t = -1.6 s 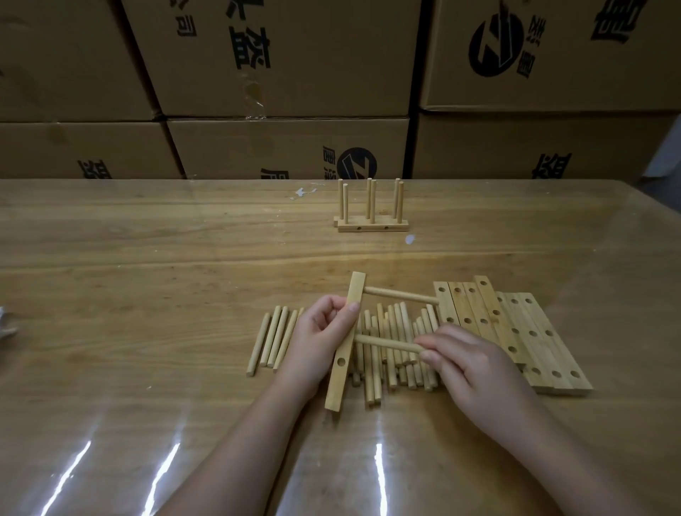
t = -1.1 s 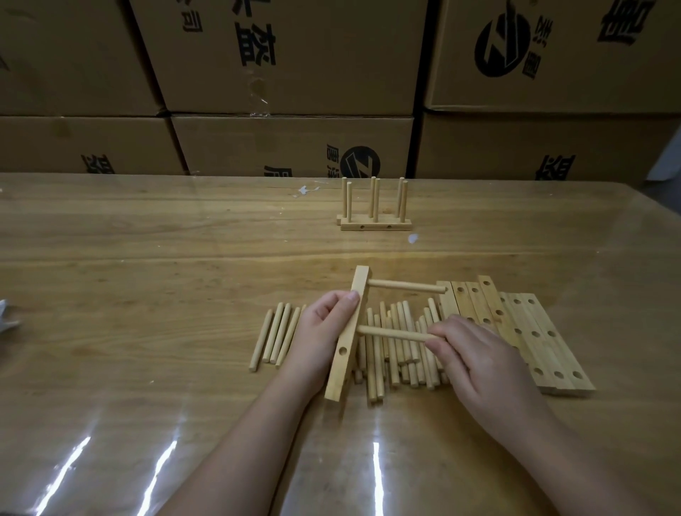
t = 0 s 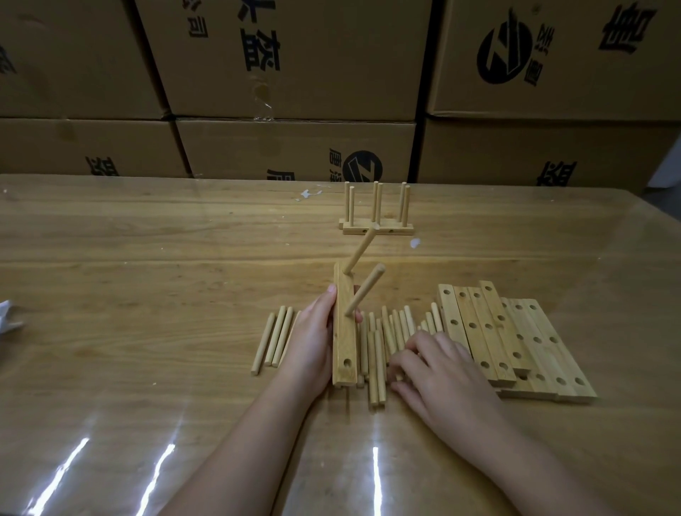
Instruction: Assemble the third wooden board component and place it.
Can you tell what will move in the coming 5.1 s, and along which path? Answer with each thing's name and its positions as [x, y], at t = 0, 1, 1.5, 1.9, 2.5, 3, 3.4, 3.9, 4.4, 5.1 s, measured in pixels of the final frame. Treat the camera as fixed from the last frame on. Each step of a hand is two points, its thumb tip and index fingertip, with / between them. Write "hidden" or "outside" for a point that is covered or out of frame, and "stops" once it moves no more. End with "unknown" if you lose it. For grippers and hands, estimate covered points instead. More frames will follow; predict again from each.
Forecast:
wooden board with holes and a peg: [345, 323] [332, 318] [329, 319] [334, 323] [343, 325] [349, 332] [351, 334] [363, 343] [364, 347] [343, 325]
wooden dowel: [365, 289] [356, 292] [362, 295] [383, 318] [393, 324] [401, 339] [402, 341] [411, 352] [417, 367] [383, 310]
wooden dowel: hidden [387, 359] [377, 368] [378, 375] [384, 379] [388, 396] [392, 397] [398, 409] [392, 420] [389, 369]
left hand: [335, 285]/[361, 292] [319, 280]/[343, 312] [325, 277]/[345, 301] [337, 282]/[353, 311] [349, 285]/[361, 311] [362, 294]/[371, 322] [366, 297]/[373, 323] [379, 303]/[388, 331] [382, 310]/[398, 325] [337, 280]/[368, 302]
right hand: [393, 401]/[394, 382] [409, 358]/[391, 349] [395, 375]/[381, 369] [396, 377]/[385, 373] [387, 381]/[375, 372] [424, 347]/[414, 343] [426, 354]/[417, 346] [429, 342]/[423, 356] [463, 325]/[449, 321] [411, 369]/[407, 378]

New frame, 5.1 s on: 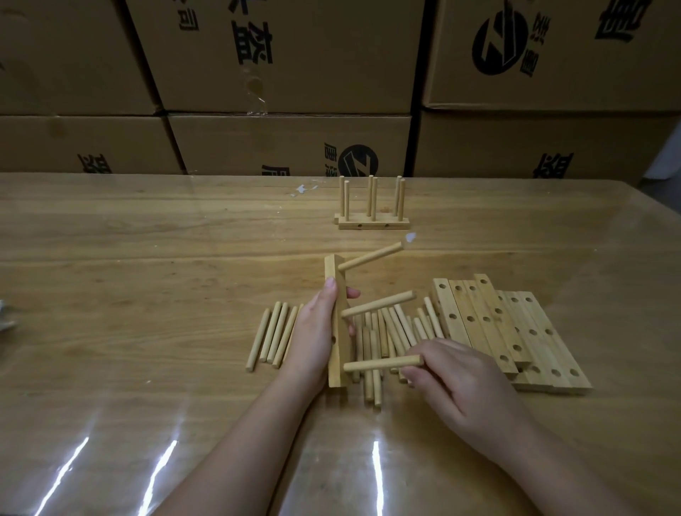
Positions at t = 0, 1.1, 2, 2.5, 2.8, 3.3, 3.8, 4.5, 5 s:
wooden board with holes and a peg: [337, 320] [355, 299] [406, 310] [370, 268] [367, 250] [368, 229] [372, 228] stops
wooden dowel: [378, 304] [366, 252] [411, 263] [376, 240] [372, 221] [368, 206] [372, 205] stops
wooden dowel: [383, 363] [414, 271] [463, 269] [421, 245] [405, 225] [399, 204] stops
left hand: [331, 275]/[362, 296] [332, 278]/[352, 290] [352, 307]/[351, 286] [324, 270]/[323, 250] [331, 249]/[329, 236] [339, 232]/[330, 223] [352, 230]/[328, 208] [352, 228]/[330, 227] [358, 227]/[334, 228]
right hand: [405, 363]/[401, 372] [424, 343]/[420, 314] [455, 313]/[453, 298] [424, 339]/[423, 321] [449, 323]/[441, 317] stops

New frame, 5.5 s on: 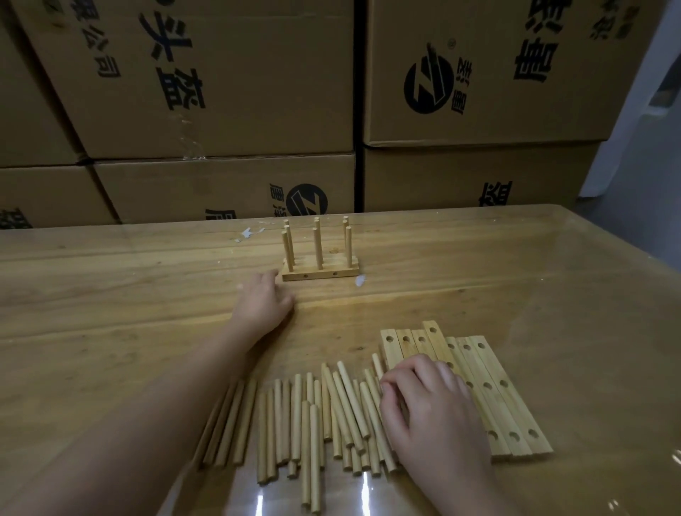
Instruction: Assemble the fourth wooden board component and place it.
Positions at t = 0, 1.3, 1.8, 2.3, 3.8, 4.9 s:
wooden board with holes: [445, 356] [436, 347] [294, 411] [274, 402] [323, 431] [318, 437]
left hand: [293, 291]/[279, 269] [332, 406]/[348, 391] [297, 379]/[314, 383] [267, 366]/[302, 371] [326, 402]/[343, 375] [325, 405]/[342, 370]
right hand: [384, 389]/[380, 391] [444, 348]/[446, 329] [328, 453]/[313, 423] [339, 493]/[340, 453] [388, 393]/[373, 375] [378, 404]/[368, 384]

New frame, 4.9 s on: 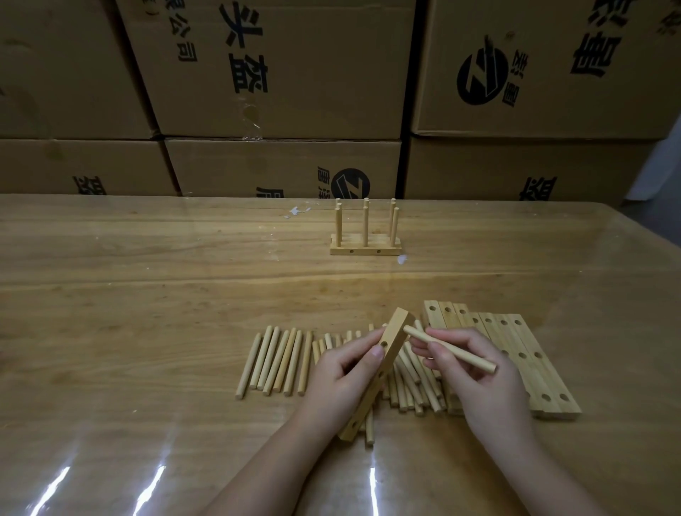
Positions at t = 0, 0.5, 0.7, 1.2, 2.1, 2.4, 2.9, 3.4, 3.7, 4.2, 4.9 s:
wooden board with holes: [375, 375] [377, 368] [375, 364] [375, 363] [377, 365] [378, 358] [330, 338] [330, 338] [328, 339] [340, 346] [343, 357]
wooden dowel: [450, 349] [454, 349] [450, 343] [442, 346] [441, 348] [441, 338] [345, 270] [340, 268] [333, 264] [386, 290] [407, 317]
wooden dowel: hidden hidden hidden hidden hidden hidden [400, 363] [397, 367] [392, 364] [383, 360] [392, 363]
left hand: [382, 349]/[396, 324] [384, 347]/[390, 314] [382, 344]/[395, 317] [390, 347]/[397, 314] [393, 352]/[399, 313] [391, 342]/[404, 311] [318, 312]/[332, 297] [321, 310]/[338, 301] [325, 311]/[343, 302] [342, 316]/[364, 322] [352, 331]/[357, 340]
right hand: [432, 348]/[422, 333] [436, 344]/[426, 332] [440, 344]/[423, 327] [435, 346]/[429, 344] [438, 342]/[422, 366] [450, 335]/[436, 319] [401, 387]/[395, 365] [387, 427]/[393, 409] [407, 390]/[396, 372] [413, 370]/[394, 359] [409, 367]/[401, 365]

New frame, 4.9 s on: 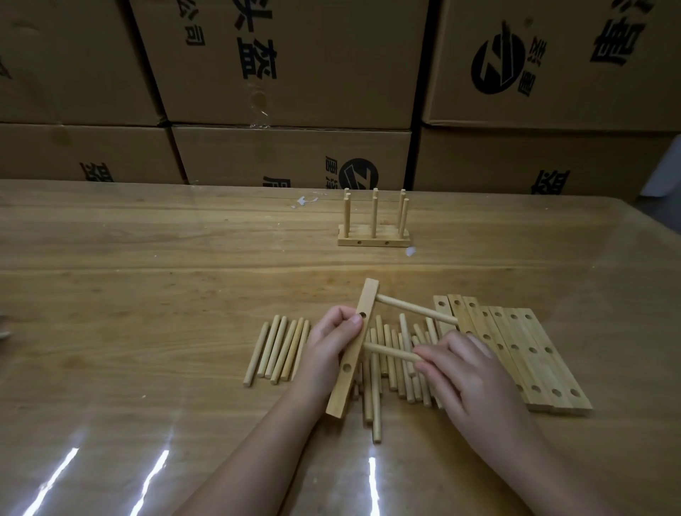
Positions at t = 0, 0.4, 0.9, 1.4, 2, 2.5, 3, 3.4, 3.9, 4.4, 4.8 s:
wooden board with holes: [352, 348] [355, 349] [336, 330] [334, 329] [325, 325] [329, 326] [330, 325] [341, 330] [347, 332] [351, 335] [354, 337]
wooden dowel: [417, 309] [418, 309] [359, 261] [359, 259] [318, 253] [347, 258] [349, 258] [358, 261] [383, 270] [400, 283] [404, 286]
wooden dowel: [401, 354] [403, 356] [360, 304] [360, 302] [313, 293] [349, 302] [352, 301] [363, 305] [383, 318] [396, 331] [401, 335]
wooden dowel: [376, 398] [376, 398] [376, 398] [375, 385] [382, 351] [368, 374] [398, 358] [412, 380] [396, 388] stops
left hand: [361, 321]/[366, 331] [368, 322]/[370, 330] [330, 299]/[353, 303] [329, 297]/[351, 304] [324, 305]/[350, 297] [322, 297]/[346, 307] [323, 297]/[341, 305] [328, 300]/[350, 314] [340, 301]/[359, 313] [348, 306]/[361, 318] [354, 305]/[367, 317]
right hand: [419, 359]/[410, 357] [417, 363]/[407, 357] [382, 410]/[369, 408] [368, 445]/[372, 430] [402, 380]/[390, 349] [395, 390]/[375, 370] [401, 377]/[396, 378] [396, 384]/[375, 371] [381, 392]/[369, 378] [379, 396]/[369, 383] [376, 399]/[373, 371]

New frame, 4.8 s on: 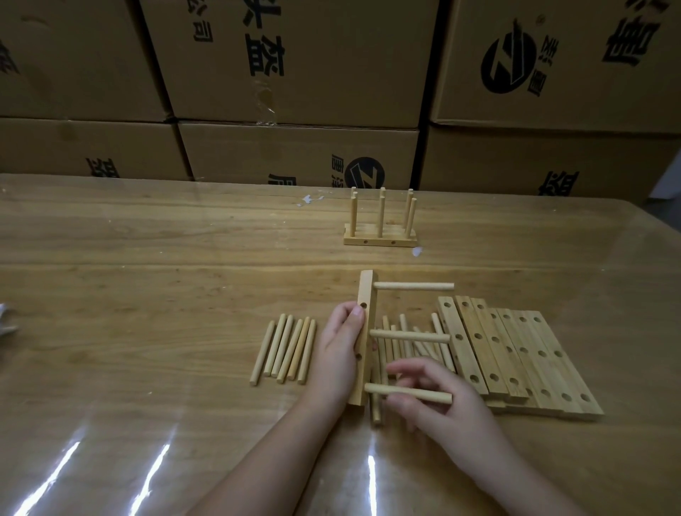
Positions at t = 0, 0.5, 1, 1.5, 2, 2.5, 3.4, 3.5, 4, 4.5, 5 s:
wooden board with holes: [362, 337] [371, 318] [392, 322] [386, 338] [388, 339] [381, 344] [416, 319] [420, 318] [402, 295] [379, 257] [377, 248]
wooden dowel: [414, 286] [356, 247] [350, 261] [333, 284] [336, 287] [329, 287] [363, 270] [364, 271] [354, 263] [346, 233] [351, 220]
wooden dowel: [410, 336] [390, 276] [396, 274] [376, 291] [378, 292] [374, 296] [413, 273] [414, 272] [396, 259] [377, 233] [378, 223]
wooden dowel: [409, 393] [433, 308] [449, 284] [429, 295] [430, 296] [426, 302] [467, 273] [471, 269] [439, 254] [408, 231] [408, 224]
left hand: [362, 305]/[376, 317] [355, 295]/[359, 300] [353, 295]/[354, 290] [331, 294]/[348, 296] [334, 295]/[344, 302] [324, 288]/[342, 288] [370, 322]/[364, 300] [371, 327]/[364, 302] [359, 302]/[356, 283] [348, 259]/[341, 248] [355, 247]/[343, 239]
right hand: [385, 401]/[382, 372] [409, 376]/[416, 336] [445, 344]/[434, 337] [434, 353]/[425, 345] [436, 352]/[424, 349] [428, 362]/[418, 359] [478, 326]/[465, 308] [484, 323]/[474, 304] [491, 328]/[485, 308] [481, 335]/[471, 322] [484, 336]/[474, 323]

